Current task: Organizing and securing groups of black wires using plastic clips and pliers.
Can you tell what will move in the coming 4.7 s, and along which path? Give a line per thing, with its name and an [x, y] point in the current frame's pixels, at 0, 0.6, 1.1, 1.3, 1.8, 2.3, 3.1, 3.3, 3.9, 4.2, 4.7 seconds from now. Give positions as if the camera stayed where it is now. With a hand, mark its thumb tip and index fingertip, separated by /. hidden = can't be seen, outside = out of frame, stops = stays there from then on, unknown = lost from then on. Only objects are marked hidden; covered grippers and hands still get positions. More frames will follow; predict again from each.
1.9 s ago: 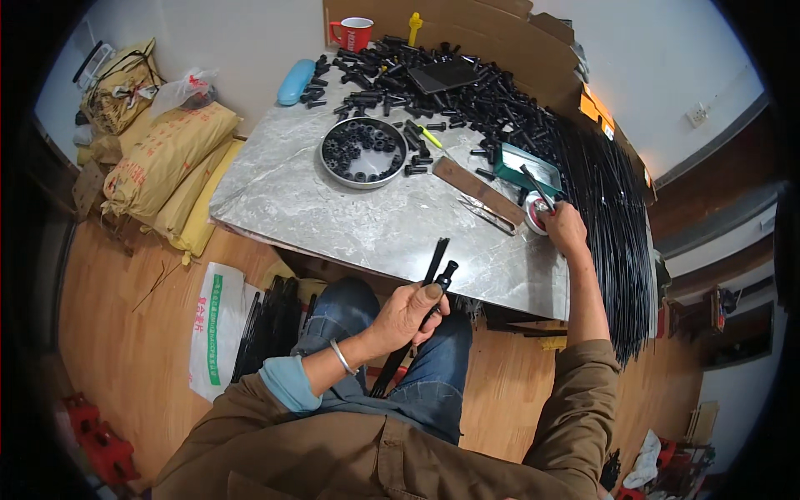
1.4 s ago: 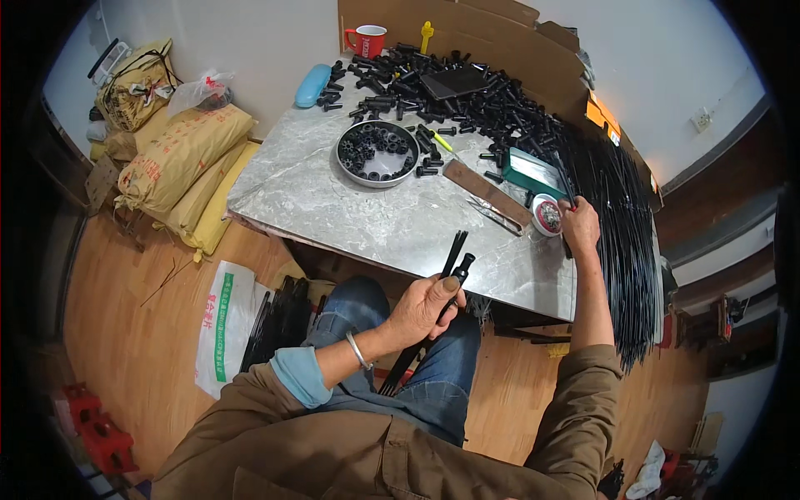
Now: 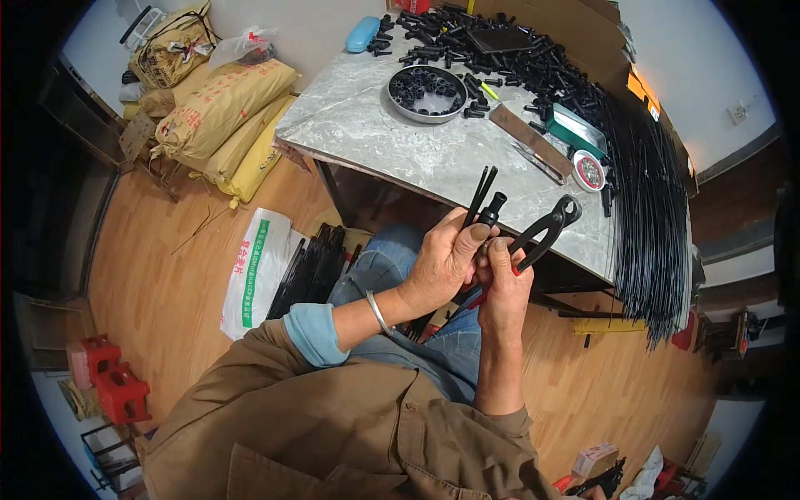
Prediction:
red-handled pliers: [531, 245] [500, 264] [499, 340] [509, 348] [488, 340] [485, 341] [511, 334] [523, 336] [525, 301] [545, 194] [548, 200]
bundle of black wire ribs: [458, 256] [456, 253] [474, 271] [474, 271] [458, 255] [461, 259] [461, 261] [461, 265] [461, 260] [447, 234] [454, 230]
left hand: [483, 225]/[490, 235] [477, 213]/[490, 238] [501, 237]/[502, 281] [502, 235]/[503, 284] [483, 211]/[490, 265] [489, 218]/[496, 270] [488, 221]/[491, 266] [490, 227]/[494, 269] [495, 222]/[496, 260] [497, 199]/[479, 214] [377, 115]/[396, 143]
right hand: [503, 235]/[489, 252] [486, 259]/[493, 241] [484, 341]/[462, 332] [498, 338]/[473, 325] [474, 354]/[457, 313] [474, 363]/[453, 322] [493, 330]/[478, 336] [503, 338]/[488, 343] [503, 309]/[514, 310] [525, 199]/[553, 198] [533, 327]/[521, 285]

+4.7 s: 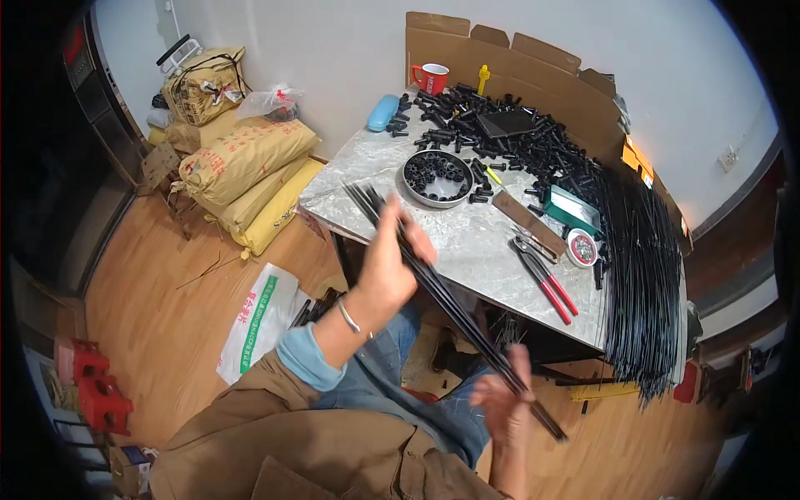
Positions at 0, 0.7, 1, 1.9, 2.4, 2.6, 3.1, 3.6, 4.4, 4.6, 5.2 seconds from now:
bundle of black wire ribs: [452, 307] [465, 354] [450, 357] [443, 360] [448, 338] [446, 335] [443, 333] [447, 340] [451, 341] stops
black plastic ring clip: hidden hidden hidden hidden hidden hidden [468, 280] [475, 290] [482, 289] [478, 291] [496, 293]
left hand: [391, 202]/[406, 227] [498, 336]/[501, 319] [487, 328]/[491, 318] [505, 326]/[487, 326] [428, 180]/[425, 175] [459, 190]/[458, 190] [467, 270]/[473, 275] [474, 278]/[477, 282] [483, 299]/[489, 289] [479, 300]/[489, 290] [489, 289]/[496, 284]
right hand: [521, 392]/[512, 356] [454, 341]/[469, 331] [461, 336]/[471, 336] [474, 333]/[475, 329] [462, 321]/[466, 322] [465, 308]/[461, 312] [458, 303]/[460, 310] [458, 310]/[464, 318] [476, 310]/[468, 318] [472, 311]/[467, 321] [479, 311]/[481, 327]

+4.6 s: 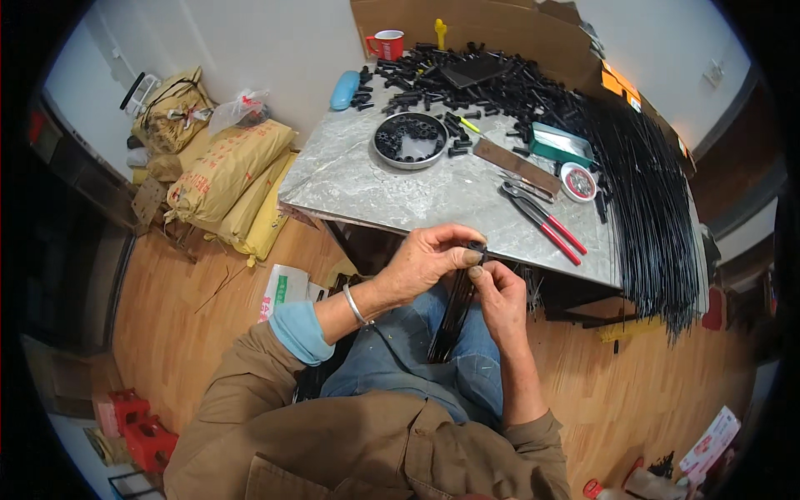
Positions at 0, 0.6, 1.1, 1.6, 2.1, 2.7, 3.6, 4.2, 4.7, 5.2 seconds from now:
bundle of black wire ribs: [455, 306] [458, 311] [450, 313] [447, 313] [426, 274] [435, 260] [478, 303] [463, 319] [413, 283] [422, 290]
black plastic ring clip: [475, 247] [496, 247] [477, 248] [478, 256] [434, 196] [452, 220] [466, 225] hidden hidden hidden
thin silver tie wire: hidden hidden hidden hidden hidden hidden hidden [489, 267] [430, 228] [450, 231]
left hand: [477, 257]/[486, 245] [486, 243]/[494, 238] [485, 259]/[479, 245] [482, 266]/[481, 264] [448, 198]/[451, 209] [462, 218]/[458, 225] [463, 188]/[473, 229] [472, 231]/[482, 267] [414, 196]/[434, 239] [437, 199]/[456, 243]
right hand: [475, 270]/[473, 281] [483, 269]/[488, 285] [479, 271]/[477, 280] [476, 280]/[470, 277] [515, 195]/[515, 203] [502, 114]/[517, 114] [558, 412]/[549, 416] [495, 298]/[509, 279] [547, 229]/[556, 223] [533, 256]/[544, 253]

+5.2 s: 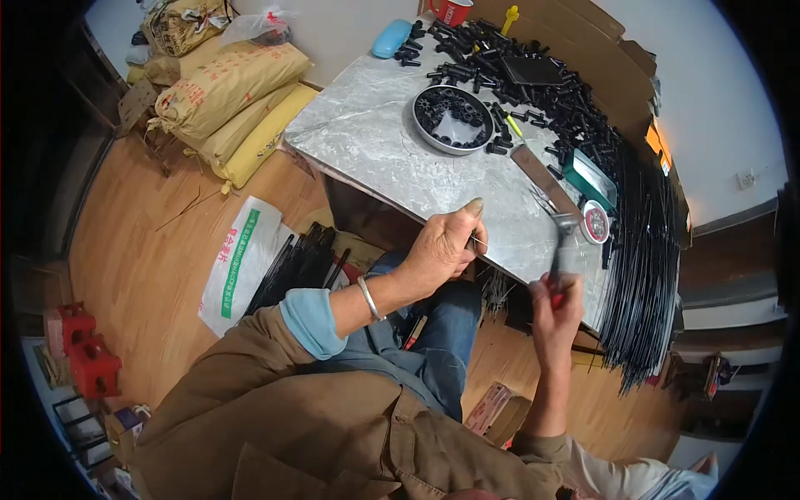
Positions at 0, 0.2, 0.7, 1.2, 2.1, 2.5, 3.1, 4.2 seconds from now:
red-handled pliers: [561, 266] [529, 296] [533, 302] [526, 262] [529, 308] [528, 305] [507, 318] [490, 362]
bundle of black wire ribs: [431, 295] [429, 314] [425, 321] [440, 329] [428, 332] [427, 331] [429, 327] [434, 335]
thin silver tie wire: [479, 240] [486, 255] [490, 258] [505, 278] hidden hidden hidden hidden
left hand: [478, 203]/[478, 254] [487, 215]/[487, 262] [483, 220]/[489, 266] [498, 235]/[495, 275] [491, 229]/[489, 268] [495, 233]/[490, 266] [501, 240]/[490, 274] [495, 264]/[484, 293]
right hand: [540, 284]/[553, 285] [539, 313]/[558, 302] [538, 331]/[556, 314] [504, 286]/[530, 284] [541, 330]/[554, 320] [540, 330]/[550, 317] [509, 345]/[516, 307] [493, 386]/[488, 388]

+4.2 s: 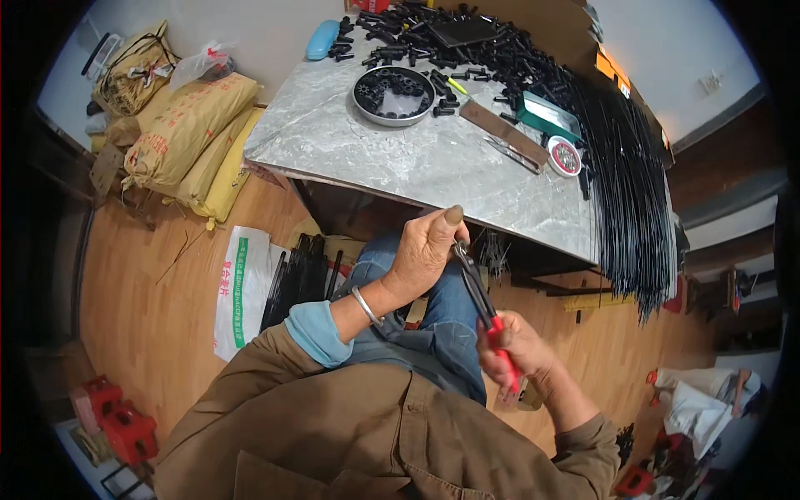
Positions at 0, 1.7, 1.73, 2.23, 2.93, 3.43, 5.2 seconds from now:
red-handled pliers: [488, 315] [487, 303] [486, 302] [481, 291] [550, 139] [577, 138] [522, 231]
bundle of black wire ribs: [419, 297] [405, 304] [405, 304] [419, 289] [422, 259] [427, 267] [458, 308]
left hand: [455, 211]/[458, 246] [440, 211]/[453, 252] [440, 210]/[453, 252] [443, 207]/[452, 248] [425, 181]/[448, 219] [439, 188]/[459, 232] [471, 246]/[485, 242]
right hand: [493, 336]/[491, 341] [481, 317]/[471, 329] [482, 318]/[472, 330] [469, 304]/[479, 317] [558, 153]/[564, 155] [573, 148]/[578, 157] [501, 233]/[486, 236]

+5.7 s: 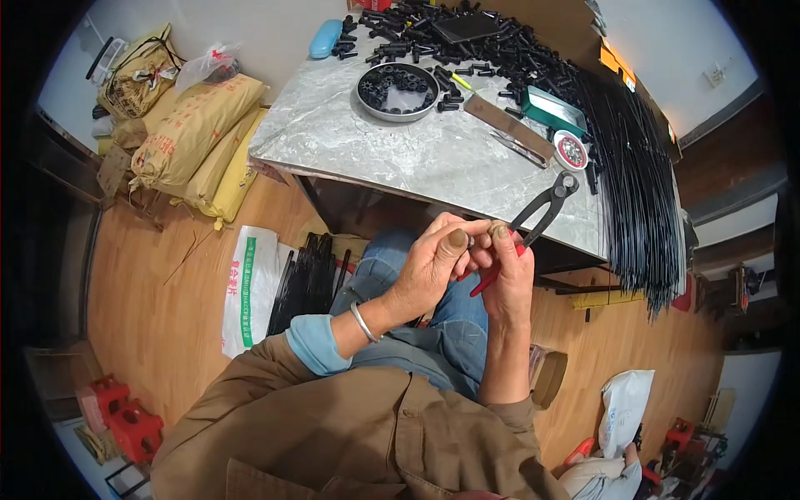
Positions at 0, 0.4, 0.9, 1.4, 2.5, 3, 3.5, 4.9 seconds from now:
red-handled pliers: [526, 230] [530, 225] [515, 226] [502, 232] [492, 231] [484, 228] [474, 318] [488, 329]
bundle of black wire ribs: [440, 290] [447, 290] [434, 292] [429, 287] [416, 287] [411, 287] [410, 286] [410, 298]
left hand: [463, 232]/[490, 227] [468, 244]/[492, 229] [450, 238]/[480, 226] [446, 225]/[476, 218] [436, 210]/[473, 227] [428, 203]/[463, 227] [436, 199]/[460, 252] [439, 220]/[452, 269]
right hand: [504, 225]/[482, 239] [498, 220]/[493, 231] [490, 224]/[478, 229] [473, 237]/[462, 242] [461, 237]/[457, 238] [463, 242]/[460, 236] [459, 334]/[451, 327] [487, 347]/[474, 336]

